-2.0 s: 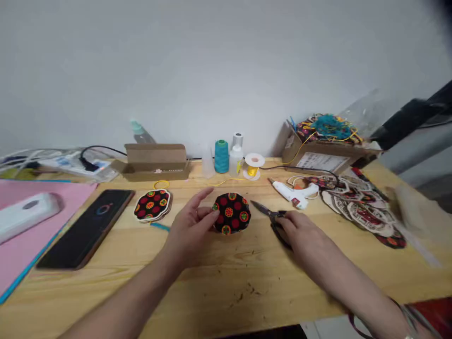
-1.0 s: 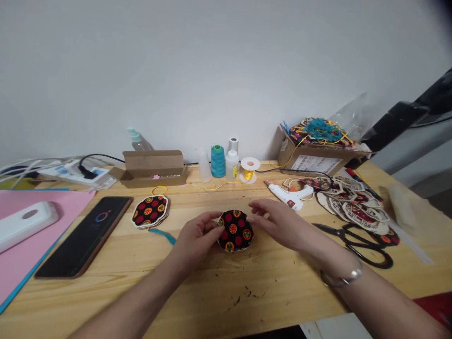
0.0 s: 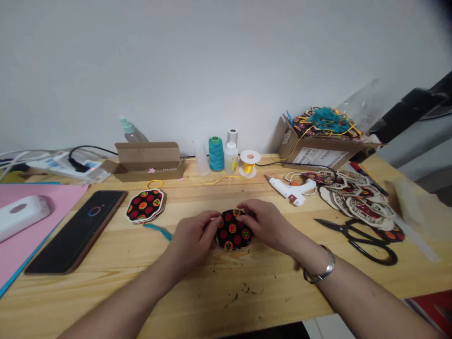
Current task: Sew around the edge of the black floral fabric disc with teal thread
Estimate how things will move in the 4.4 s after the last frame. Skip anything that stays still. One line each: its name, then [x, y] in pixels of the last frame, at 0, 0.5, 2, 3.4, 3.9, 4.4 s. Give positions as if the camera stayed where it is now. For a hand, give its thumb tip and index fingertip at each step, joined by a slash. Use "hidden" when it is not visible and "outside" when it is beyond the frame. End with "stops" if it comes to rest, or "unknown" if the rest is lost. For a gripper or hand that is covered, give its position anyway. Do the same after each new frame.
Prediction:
black floral fabric disc: [233, 230] [231, 232] [232, 214] [225, 230] [222, 230] [217, 225]
black scissors: [354, 235] [354, 235] [354, 235] [348, 235] [260, 206] [249, 212]
left hand: [220, 219]/[227, 220] [218, 221]/[224, 220] [205, 201]/[203, 191] [227, 220]/[232, 215] [226, 218]/[231, 214] [222, 213]/[225, 206]
right hand: [240, 216]/[237, 210] [239, 230]/[227, 219] [230, 236]/[235, 188] [370, 243]/[351, 234] [265, 216]/[259, 204] [252, 221]/[254, 208]

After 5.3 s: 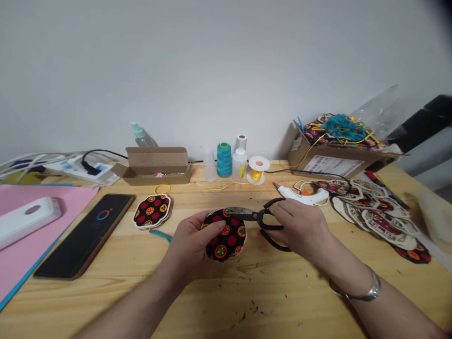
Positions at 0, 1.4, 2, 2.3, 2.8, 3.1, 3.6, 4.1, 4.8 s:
black floral fabric disc: [224, 235] [225, 234] [225, 233] [224, 234] [227, 235] [227, 236] [227, 236] [225, 232] [216, 223]
black scissors: [264, 220] [262, 219] [273, 214] [266, 220] [262, 222] [263, 220] [263, 220] [270, 215] [318, 254]
left hand: [229, 222]/[231, 216] [228, 223]/[229, 215] [228, 223]/[229, 215] [230, 222]/[230, 215] [230, 224]/[232, 214] [231, 224]/[233, 215] [232, 224]/[234, 215] [229, 222]/[229, 214] [213, 209]/[214, 203]
right hand: [264, 224]/[271, 215] [264, 223]/[271, 217] [264, 224]/[276, 225] [262, 230]/[269, 216] [262, 228]/[269, 218] [261, 226]/[270, 217] [261, 226]/[271, 221] [262, 221]/[273, 224] [326, 254]/[331, 257]

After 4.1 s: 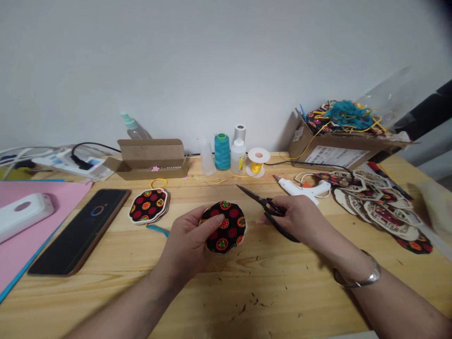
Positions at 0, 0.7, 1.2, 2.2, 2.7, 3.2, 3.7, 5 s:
black floral fabric disc: [223, 226] [213, 217] [234, 222] [218, 199] [237, 212] [252, 190] [243, 219] [242, 219]
black scissors: [270, 208] [318, 244] [390, 248] [396, 248] stops
left hand: [226, 216]/[227, 208] [210, 203]/[211, 197] [224, 218]/[224, 211] [208, 201]/[207, 196] [217, 205]/[222, 204] outside [225, 206]/[225, 205] [223, 207]/[228, 213]
right hand: [261, 214]/[273, 217] [326, 246]/[331, 248] [362, 229]/[365, 239] [274, 278]/[260, 310] [250, 202]/[252, 208] [267, 187]/[266, 195] [253, 206]/[256, 213] [254, 211]/[258, 218]

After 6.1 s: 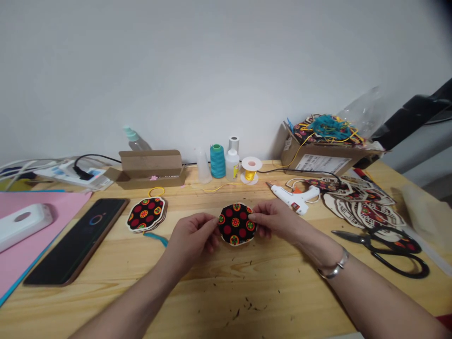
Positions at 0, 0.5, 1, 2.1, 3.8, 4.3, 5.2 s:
black floral fabric disc: [237, 224] [237, 223] [243, 238] [239, 232] stops
left hand: [222, 218]/[222, 228] [224, 217]/[226, 222] [231, 226]/[229, 235] [227, 222]/[228, 228] unknown
right hand: [247, 216]/[251, 223] [246, 216]/[252, 224] [240, 219]/[242, 219] [248, 215]/[252, 223] [249, 211]/[252, 220] [234, 280]/[220, 221] [244, 248]/[235, 199]

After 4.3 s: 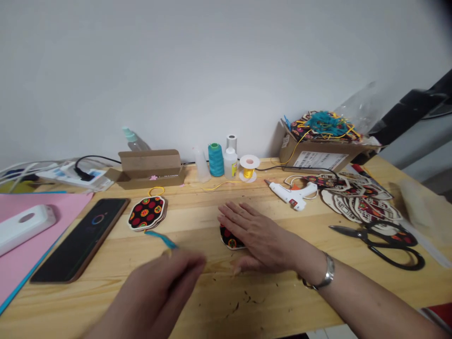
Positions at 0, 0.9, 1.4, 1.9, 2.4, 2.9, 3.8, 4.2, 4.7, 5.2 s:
left hand: [202, 261]/[211, 252] [216, 222]/[220, 204] [233, 241]/[228, 207] [232, 246]/[228, 208] [232, 243]/[225, 206] [232, 244]/[231, 210] [228, 235]/[229, 206] [230, 237]/[229, 208] [233, 245]/[230, 207] [230, 236]/[227, 207]
right hand: [233, 275]/[219, 219] [242, 244]/[232, 197] [247, 238]/[235, 212] [249, 252]/[238, 207] [248, 247]/[237, 206] [247, 243]/[232, 243] [246, 234]/[234, 216] [245, 237]/[234, 219] [246, 246]/[235, 214] [248, 265]/[230, 220]

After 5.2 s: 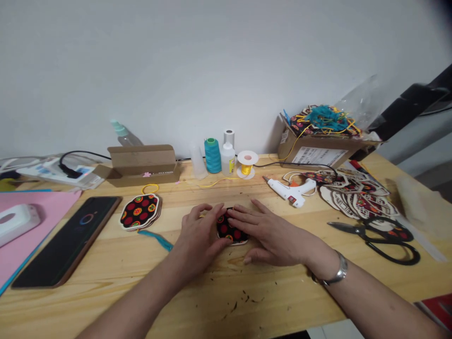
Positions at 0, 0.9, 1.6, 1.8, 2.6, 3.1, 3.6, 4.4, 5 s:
white spool of yellow cord: [246, 165] [246, 165] [246, 165] [246, 165] [246, 165] [246, 165] [246, 165] [254, 153] [254, 153]
left hand: [227, 234]/[225, 205] [233, 249]/[219, 196] [229, 243]/[221, 198] [224, 231]/[218, 200] [215, 218]/[206, 241] [205, 213]/[210, 216] [211, 220]/[210, 205] stops
right hand: [246, 264]/[228, 218] [236, 272]/[225, 211] [236, 257]/[231, 203] [237, 240]/[236, 206] [250, 201]/[253, 208] [253, 204]/[256, 212] [256, 166]/[255, 154] [254, 151]/[251, 141] [252, 155]/[255, 138]

